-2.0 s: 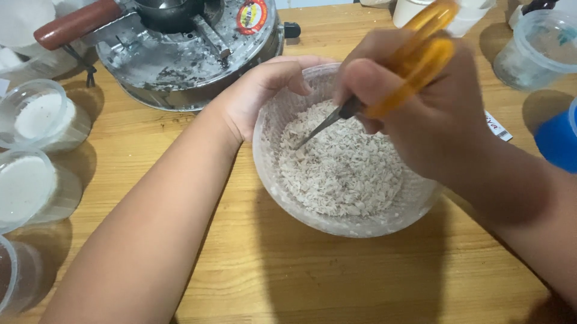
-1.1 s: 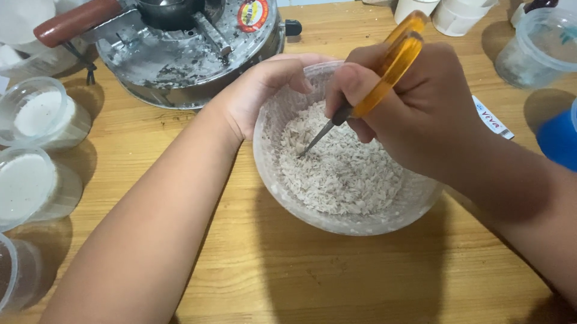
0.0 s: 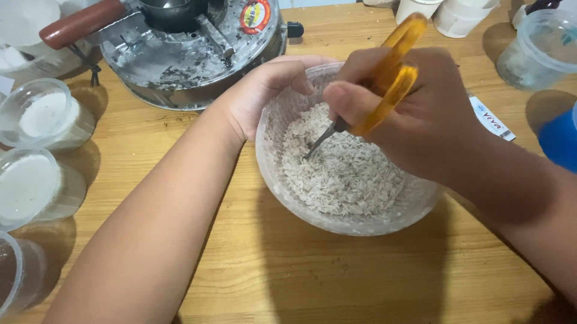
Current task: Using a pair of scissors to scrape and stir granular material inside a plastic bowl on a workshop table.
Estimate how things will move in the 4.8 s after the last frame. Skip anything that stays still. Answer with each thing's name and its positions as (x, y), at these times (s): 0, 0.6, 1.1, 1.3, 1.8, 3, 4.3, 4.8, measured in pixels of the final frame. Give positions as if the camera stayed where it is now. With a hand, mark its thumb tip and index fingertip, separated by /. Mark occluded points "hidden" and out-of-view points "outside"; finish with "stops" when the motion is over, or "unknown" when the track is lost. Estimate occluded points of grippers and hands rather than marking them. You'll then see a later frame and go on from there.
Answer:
orange-handled scissors: (362, 106) (363, 109) (361, 114) (370, 97) (369, 98) (391, 91) (355, 103) (370, 104)
left hand: (313, 76)/(339, 66) (307, 88)/(342, 67) (307, 85)/(340, 66) (304, 90)/(347, 74) (306, 89)/(346, 72) (308, 87)/(346, 68) (304, 90)/(342, 66) (305, 89)/(349, 70)
right hand: (331, 90)/(338, 119) (328, 85)/(336, 125) (321, 102)/(331, 128) (343, 67)/(335, 120) (345, 69)/(339, 123) (384, 50)/(347, 99) (342, 81)/(330, 128) (334, 98)/(336, 118)

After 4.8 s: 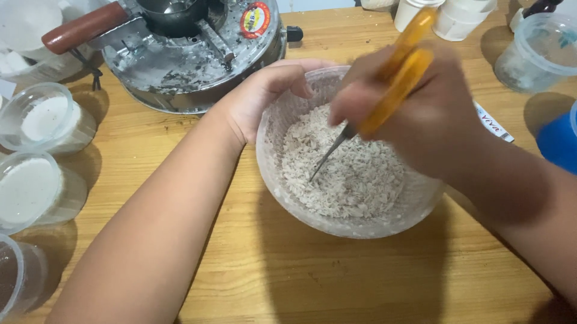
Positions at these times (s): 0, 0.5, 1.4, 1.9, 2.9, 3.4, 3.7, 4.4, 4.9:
orange-handled scissors: (370, 108) (380, 98) (367, 96) (364, 97) (381, 87) (371, 97) (369, 100) (391, 88) (363, 109)
right hand: (334, 101)/(336, 121) (365, 46)/(349, 110) (343, 59)/(341, 118) (341, 60)/(341, 119) (361, 45)/(354, 111) (347, 57)/(348, 120) (341, 64)/(343, 123) (366, 43)/(360, 109) (335, 75)/(340, 136)

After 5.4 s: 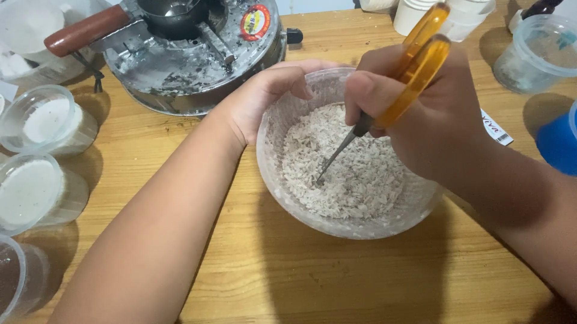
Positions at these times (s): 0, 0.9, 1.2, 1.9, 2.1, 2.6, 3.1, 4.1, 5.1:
orange-handled scissors: (383, 103) (373, 113) (368, 128) (366, 117) (387, 117) (387, 110) (379, 113) (365, 121) (359, 116)
right hand: (352, 81)/(352, 120) (340, 84)/(337, 129) (329, 119)/(324, 142) (341, 93)/(322, 129) (346, 116)/(335, 107) (360, 93)/(336, 99) (336, 108)/(353, 123) (328, 131)/(333, 122) (335, 92)/(337, 139)

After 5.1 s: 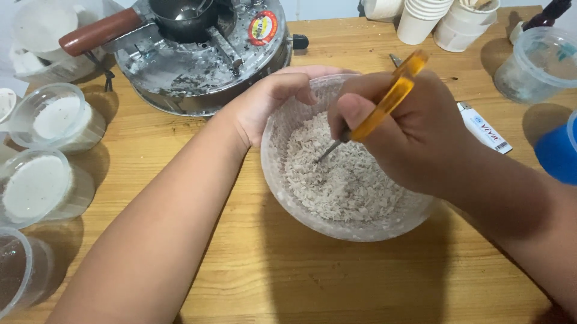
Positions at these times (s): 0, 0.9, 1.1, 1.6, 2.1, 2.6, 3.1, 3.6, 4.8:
orange-handled scissors: (363, 121) (372, 115) (398, 106) (369, 119) (388, 117) (397, 112) (369, 120) (377, 111) (370, 127)
right hand: (340, 97)/(341, 143) (353, 89)/(341, 130) (388, 72)/(363, 112) (331, 97)/(363, 136) (349, 93)/(367, 121) (360, 95)/(370, 126) (345, 93)/(343, 140) (347, 80)/(342, 128) (350, 105)/(343, 146)

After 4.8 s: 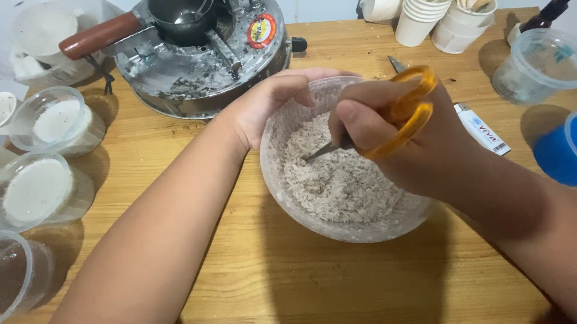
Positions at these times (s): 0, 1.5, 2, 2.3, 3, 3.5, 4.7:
orange-handled scissors: (368, 129) (368, 140) (374, 135) (381, 121) (389, 134) (399, 128) (368, 140)
right hand: (348, 108)/(342, 148) (327, 143)/(350, 155) (334, 127)/(358, 153) (353, 89)/(350, 138) (370, 123)/(364, 146) (383, 111)/(370, 137) (328, 139)/(338, 161)

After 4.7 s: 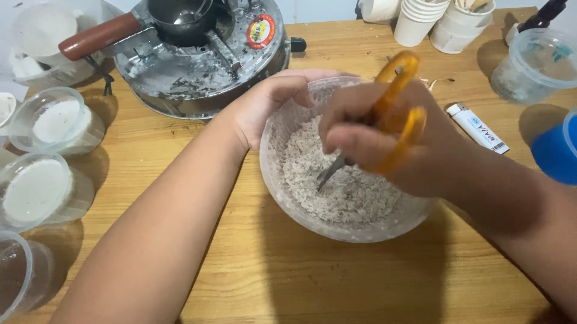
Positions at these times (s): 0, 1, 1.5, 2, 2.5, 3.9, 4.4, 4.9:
orange-handled scissors: (367, 140) (367, 132) (382, 131) (394, 115) (392, 115) (373, 139) (385, 137) (370, 122)
left hand: (309, 103)/(356, 80) (306, 103)/(355, 85) (308, 101)/(348, 94) (307, 101)/(349, 91) (308, 102)/(352, 89) (307, 103)/(356, 83) (306, 101)/(350, 80) (306, 104)/(350, 84)
right hand: (327, 138)/(338, 160) (328, 133)/(313, 123) (371, 133)/(327, 108) (366, 93)/(340, 96) (356, 88)/(341, 97) (337, 122)/(329, 163) (447, 114)/(331, 133) (352, 106)/(326, 143)

